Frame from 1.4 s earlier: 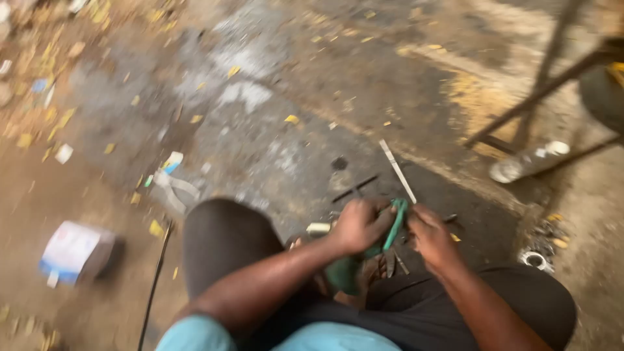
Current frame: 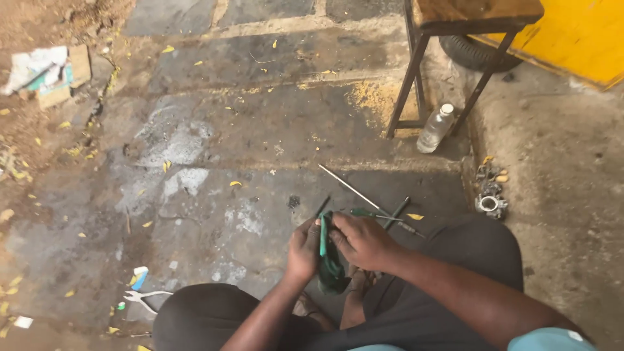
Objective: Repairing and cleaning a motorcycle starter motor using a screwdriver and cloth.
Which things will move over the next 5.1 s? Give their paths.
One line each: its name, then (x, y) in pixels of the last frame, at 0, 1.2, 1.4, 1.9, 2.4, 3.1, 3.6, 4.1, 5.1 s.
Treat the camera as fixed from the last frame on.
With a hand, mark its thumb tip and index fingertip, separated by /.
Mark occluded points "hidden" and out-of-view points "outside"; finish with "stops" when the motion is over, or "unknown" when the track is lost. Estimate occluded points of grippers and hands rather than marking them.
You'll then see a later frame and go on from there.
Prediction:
green cloth: (330, 253) (328, 242) (316, 243) (337, 249) (335, 235) (336, 239) (338, 275) (329, 247) (349, 237)
bunch of long metal bolts: hidden hidden (376, 185) hidden hidden hidden hidden hidden (355, 213)
left hand: (318, 221)/(326, 225) (325, 236)/(324, 236) (303, 216)/(305, 212) (335, 232)/(336, 227) (334, 230)/(333, 228) (336, 233)/(330, 222) (332, 234)/(343, 238) (326, 228)/(331, 237) (357, 239)/(345, 233)
right hand: (333, 235)/(333, 224) (340, 231)/(330, 227) (381, 183)/(381, 192) (345, 227)/(346, 223) (342, 217)/(335, 218) (345, 228)/(343, 226) (345, 241)/(345, 233) (342, 242)/(344, 234) (362, 207)/(353, 217)

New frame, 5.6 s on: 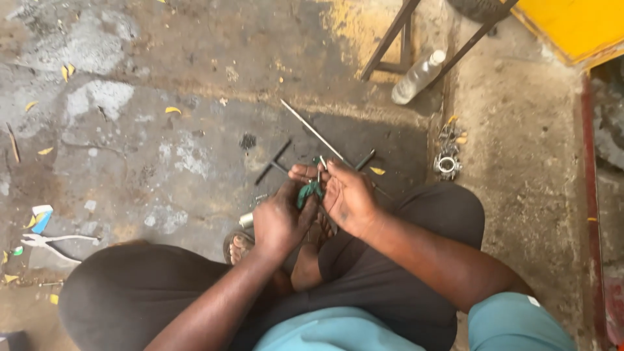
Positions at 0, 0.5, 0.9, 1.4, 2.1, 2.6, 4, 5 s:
green cloth: (309, 193) (287, 192) (292, 197) (281, 201) (309, 196) (302, 201) (306, 225) (310, 229)
bunch of long metal bolts: (322, 169) (335, 169) (309, 189) (306, 194) (328, 192) hidden hidden hidden
left hand: (314, 197)/(304, 186) (296, 192)/(290, 192) (301, 202)/(293, 199) (287, 182)/(285, 181) (304, 203)/(307, 192) (301, 201)/(293, 191) (304, 209)/(299, 192) (315, 208)/(326, 208)
right hand: (331, 159)/(313, 167) (344, 163)/(340, 162) (310, 187)/(308, 192) (312, 197)/(312, 194) (314, 197)/(313, 191) (310, 193)/(315, 189) (316, 193)/(311, 188) (321, 207)/(323, 197)

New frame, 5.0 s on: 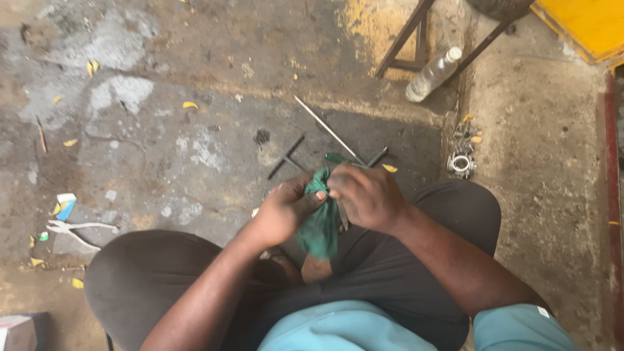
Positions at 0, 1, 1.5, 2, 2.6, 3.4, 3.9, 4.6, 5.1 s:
green cloth: (318, 214) (322, 195) (326, 184) (317, 180) (327, 186) (323, 171) (323, 169) (303, 185) (307, 192)
bunch of long metal bolts: hidden (340, 174) (365, 148) (349, 157) (345, 159) (340, 167) (337, 165) (335, 170) (337, 175)
left hand: (325, 194)/(335, 194) (328, 178)/(328, 175) (331, 180)/(325, 175) (330, 179)/(319, 172) (342, 190)/(335, 189) (335, 186)/(322, 164) (334, 182)/(316, 174) (300, 166)/(299, 165) (308, 173)/(311, 174)
right hand: (330, 193)/(333, 182) (336, 180)/(340, 173) (375, 132)/(366, 134) (362, 138)/(351, 144) (357, 144)/(347, 149) (349, 153)/(329, 154) (346, 159)/(330, 156) (315, 183)/(317, 168) (315, 186)/(319, 173)

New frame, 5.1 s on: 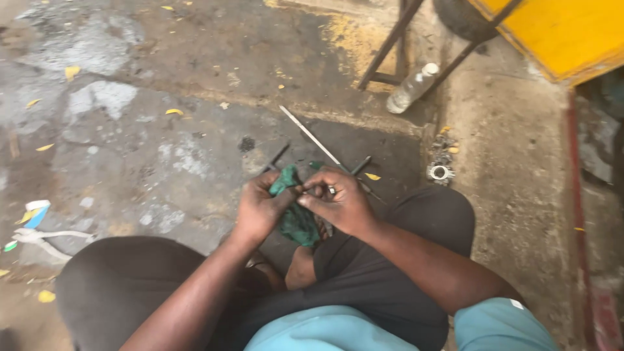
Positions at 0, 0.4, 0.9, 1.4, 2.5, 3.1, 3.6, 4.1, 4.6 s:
green cloth: (294, 207) (297, 200) (295, 178) (305, 196) (320, 200) (320, 201) (311, 182) (312, 205) (311, 207)
bunch of long metal bolts: (324, 190) (323, 186) (325, 181) (336, 185) hidden hidden hidden hidden hidden
left hand: (296, 189)/(298, 189) (306, 194)/(303, 192) (285, 178)/(290, 165) (308, 194)/(304, 184) (320, 185)/(322, 184) (322, 189)/(320, 188) (316, 201)/(309, 186) stops
right hand: (302, 201)/(306, 189) (312, 193)/(311, 184) (320, 184)/(316, 173) (322, 190)/(322, 177) (325, 182)/(326, 185) (330, 183)/(330, 190) (330, 180)/(322, 186) (326, 186)/(325, 189) (324, 182)/(323, 190)

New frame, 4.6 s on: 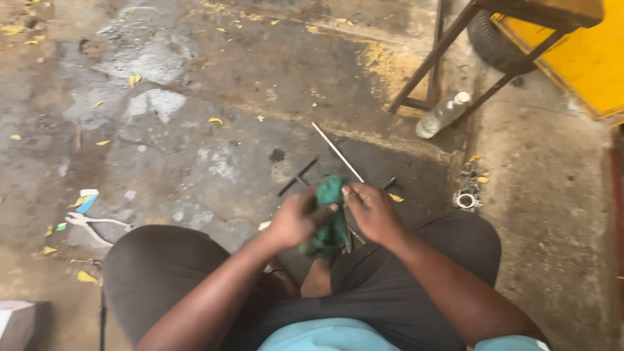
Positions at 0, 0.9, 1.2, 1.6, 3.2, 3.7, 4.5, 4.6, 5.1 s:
green cloth: (330, 214) (311, 217) (324, 187) (328, 189) hidden (225, 136) stops
metal starter motor: (265, 226) (265, 226) (265, 226) (265, 226) (265, 226) (291, 204) (315, 178) (305, 193) (303, 219)
bunch of long metal bolts: hidden hidden hidden hidden (370, 184) (372, 179) (372, 166) (359, 178) hidden
left hand: (333, 209)/(332, 197) (316, 200)/(325, 197) (322, 200)/(322, 192) (326, 205)/(324, 191) unknown
right hand: (344, 191)/(342, 199) (326, 204)/(329, 195) (336, 192)/(331, 194) (339, 193)/(330, 193) (366, 180)/(371, 184) (368, 177)/(372, 180) (377, 159)/(377, 155) (364, 167)/(365, 160) (308, 188)/(328, 164)

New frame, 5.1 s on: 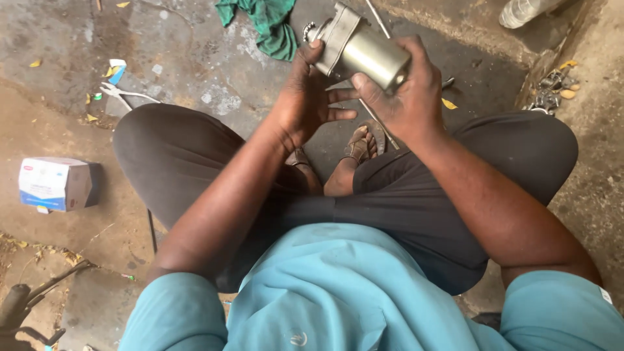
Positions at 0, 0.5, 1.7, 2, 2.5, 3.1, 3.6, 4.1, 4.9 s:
metal starter motor: (359, 52) (346, 34) (330, 25) (327, 23) (327, 23) (326, 40) (334, 55) (330, 62) (331, 66)
bunch of long metal bolts: hidden hidden hidden hidden hidden hidden (407, 64) (376, 75) (389, 87)
left hand: (314, 46)/(342, 52) (320, 65)/(341, 65) (346, 92)/(338, 52) (344, 79)/(342, 54) (340, 78)/(341, 62) (342, 94)/(340, 72) (332, 84)/(341, 85) (349, 87)/(353, 88) (356, 95)/(347, 84)
right hand: (354, 79)/(382, 51) (353, 98)/(382, 65) (351, 103)/(376, 65) (353, 101)/(381, 66) (350, 99)/(378, 69) (345, 124)/(378, 79) (415, 52)/(409, 42) (387, 71)/(380, 71) (379, 99)/(386, 91)

